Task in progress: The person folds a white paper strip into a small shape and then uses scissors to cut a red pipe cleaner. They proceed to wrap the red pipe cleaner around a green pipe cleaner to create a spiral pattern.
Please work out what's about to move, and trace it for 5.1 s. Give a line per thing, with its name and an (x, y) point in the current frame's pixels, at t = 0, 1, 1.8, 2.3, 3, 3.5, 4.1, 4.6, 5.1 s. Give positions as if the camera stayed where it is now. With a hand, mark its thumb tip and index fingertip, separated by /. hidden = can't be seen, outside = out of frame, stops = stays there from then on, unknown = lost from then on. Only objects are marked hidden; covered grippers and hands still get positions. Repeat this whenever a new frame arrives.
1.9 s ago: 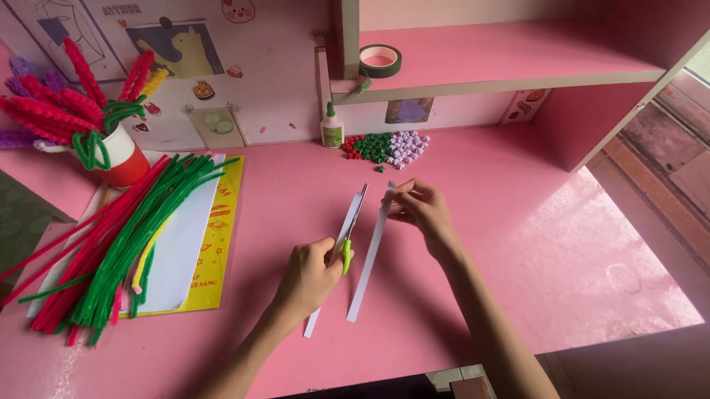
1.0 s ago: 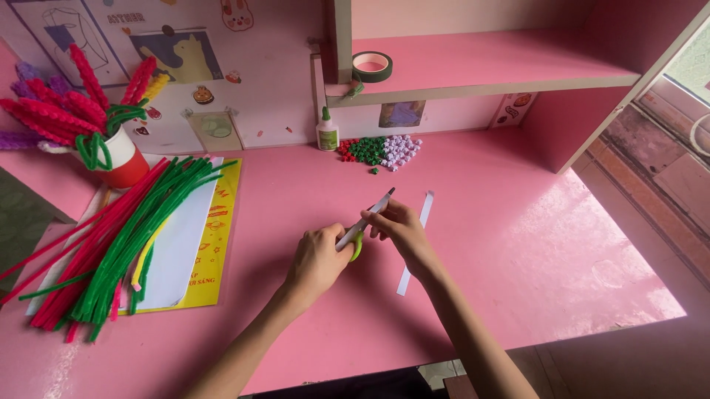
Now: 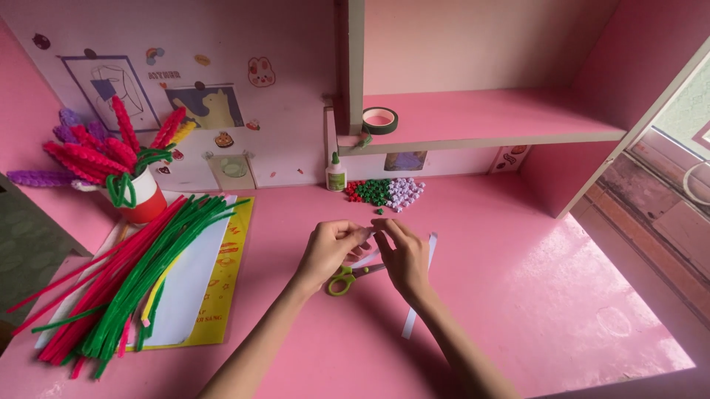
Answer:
white paper strip for folding: (369, 250) (383, 278) (378, 268) (364, 269) (363, 250) (371, 259) (372, 268) (359, 242) (362, 239)
left hand: (369, 234)/(370, 238) (359, 241)/(360, 243) (352, 240)/(345, 239) (354, 242)/(354, 238) (355, 243)/(354, 243) stops
right hand: (378, 232)/(372, 228) (363, 245)/(352, 245) (368, 234)/(354, 246) (362, 235)/(352, 247) (359, 239)/(358, 240) (367, 238)/(370, 238) (361, 246)/(362, 247) (362, 245)/(360, 250) (367, 241)/(365, 246)

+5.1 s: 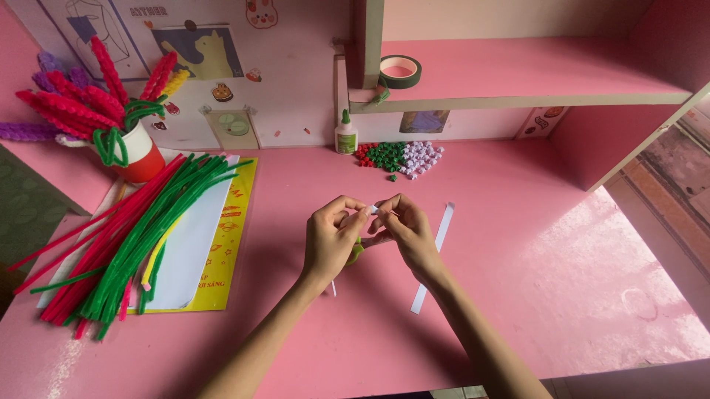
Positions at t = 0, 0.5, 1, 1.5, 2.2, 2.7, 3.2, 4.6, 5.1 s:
white paper strip for folding: (372, 211) (360, 215) (371, 219) (379, 259) (367, 253) (322, 215) (346, 206) (334, 206) (334, 202)
left hand: (366, 214)/(368, 218) (373, 220)/(364, 193) (369, 220)/(372, 217) (368, 218)/(372, 219) (366, 216)/(371, 212) (366, 210)/(373, 216) (372, 208)/(372, 218) (370, 210)/(362, 224) (367, 208)/(366, 220)
right hand: (378, 213)/(375, 217) (377, 209)/(375, 219) (384, 213)/(378, 220) (370, 209)/(365, 212) (373, 215)/(374, 207) (372, 212)/(372, 209) (377, 216)/(373, 208) (375, 207)/(362, 207) (375, 210)/(367, 206)

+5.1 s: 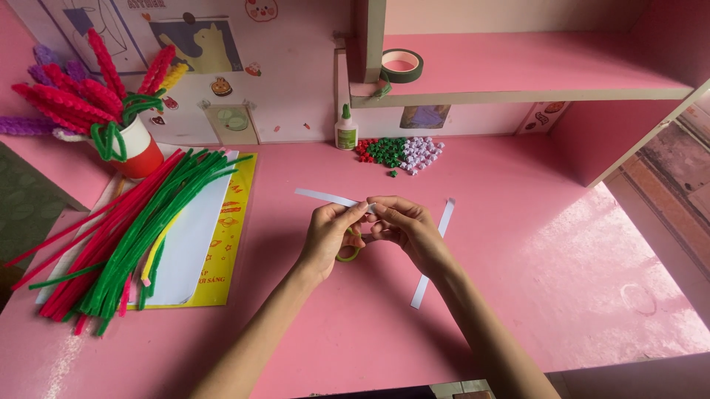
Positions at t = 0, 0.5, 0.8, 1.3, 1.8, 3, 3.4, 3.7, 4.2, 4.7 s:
white paper strip for folding: (335, 198) (345, 202) (340, 201) (338, 205) (343, 204) (354, 204) (346, 206) (346, 209) (347, 213) (355, 213)

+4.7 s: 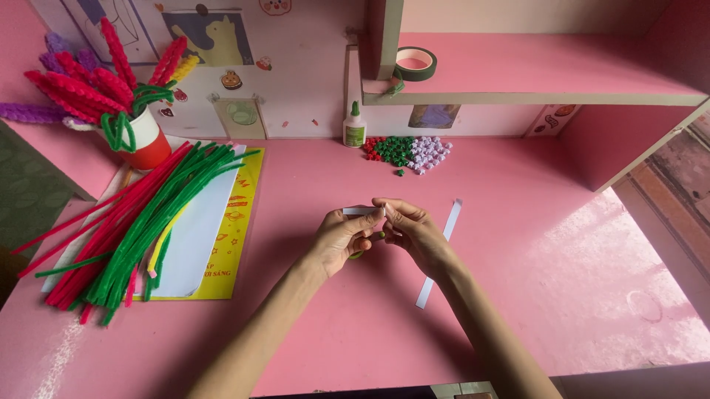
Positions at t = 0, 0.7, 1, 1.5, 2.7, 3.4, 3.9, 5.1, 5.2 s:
white paper strip for folding: (363, 211) (360, 205) (361, 205) (369, 205) (382, 205) (380, 208) (378, 207) (382, 208) (386, 208)
left hand: (383, 212)/(380, 217) (377, 201)/(373, 218) (376, 204)/(373, 219) (379, 202)/(379, 214) (375, 207)/(378, 206) (388, 209)/(387, 213) (376, 207)/(377, 215) (374, 205)/(377, 206) (372, 206)/(374, 202)
right hand: (387, 206)/(374, 206) (386, 204)/(375, 201) (385, 206)/(376, 203) (385, 208)/(376, 200) (389, 203)/(382, 199) (387, 205)/(378, 201) (388, 202)/(378, 202) (390, 204)/(386, 207) (392, 203)/(389, 206)

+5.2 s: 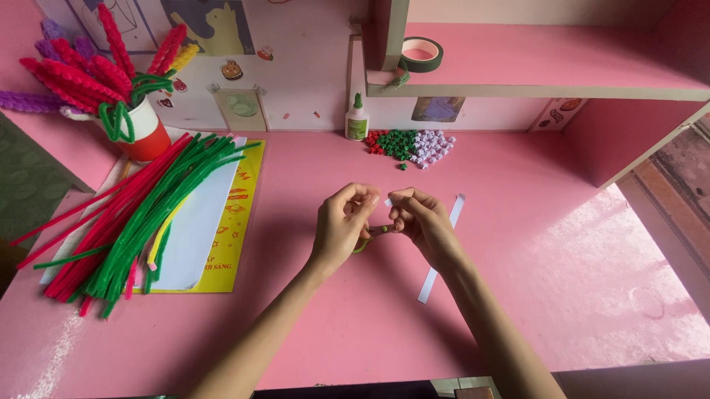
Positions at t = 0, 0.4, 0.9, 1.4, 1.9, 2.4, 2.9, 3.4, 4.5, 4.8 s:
left hand: (375, 200)/(377, 196) (382, 210)/(390, 208) (380, 205)/(380, 203) (371, 202)/(376, 205) (378, 203)/(379, 206) stops
right hand: (395, 198)/(392, 200) (395, 200)/(388, 205) (377, 216)/(374, 197) (375, 214)/(377, 197) (376, 214)/(379, 192) (378, 215)/(379, 197) (380, 215)/(381, 196) (376, 218)/(376, 200) (375, 213)/(382, 191) (384, 212)/(383, 197)

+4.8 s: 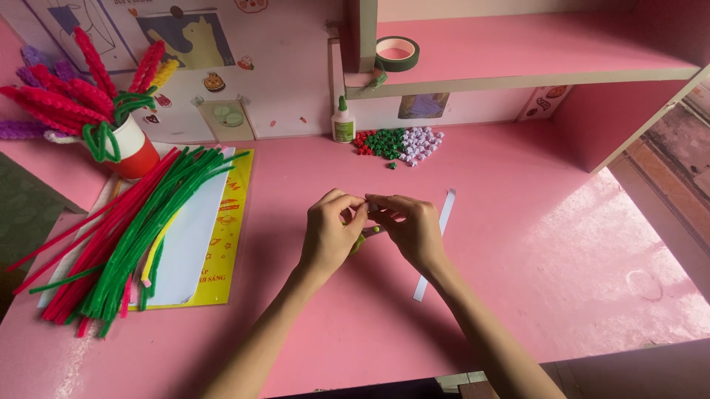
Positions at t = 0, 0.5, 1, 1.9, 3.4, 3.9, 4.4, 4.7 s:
right hand: (371, 214)/(368, 199) (373, 216)/(369, 202) (371, 215)/(367, 198) (369, 223)/(359, 216) (363, 217)/(363, 202) (374, 204)/(366, 188) (368, 209)/(359, 195) (373, 202)/(370, 192)

